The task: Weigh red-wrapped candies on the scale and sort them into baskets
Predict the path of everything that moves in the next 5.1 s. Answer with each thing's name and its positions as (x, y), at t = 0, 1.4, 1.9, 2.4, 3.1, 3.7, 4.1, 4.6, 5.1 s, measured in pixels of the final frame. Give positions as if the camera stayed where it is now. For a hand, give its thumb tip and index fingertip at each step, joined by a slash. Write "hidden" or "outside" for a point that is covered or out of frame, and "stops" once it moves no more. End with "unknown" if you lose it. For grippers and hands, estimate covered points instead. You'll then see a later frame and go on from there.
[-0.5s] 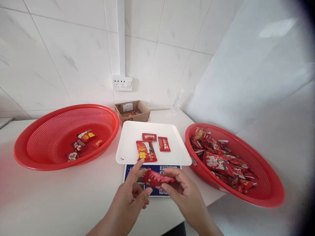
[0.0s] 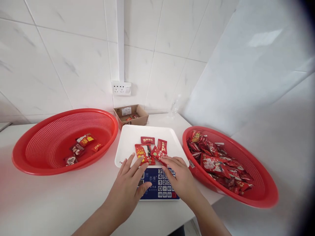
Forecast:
small red and yellow candy: hidden hidden (182, 138) (156, 141) stops
right hand: (164, 165)/(159, 160) (204, 149)/(205, 146) (192, 138)/(185, 145) (160, 149)/(156, 145) (201, 194)/(191, 186) (196, 195)/(189, 195) (177, 163)/(173, 153) (149, 145)/(148, 138) (184, 183)/(179, 174)

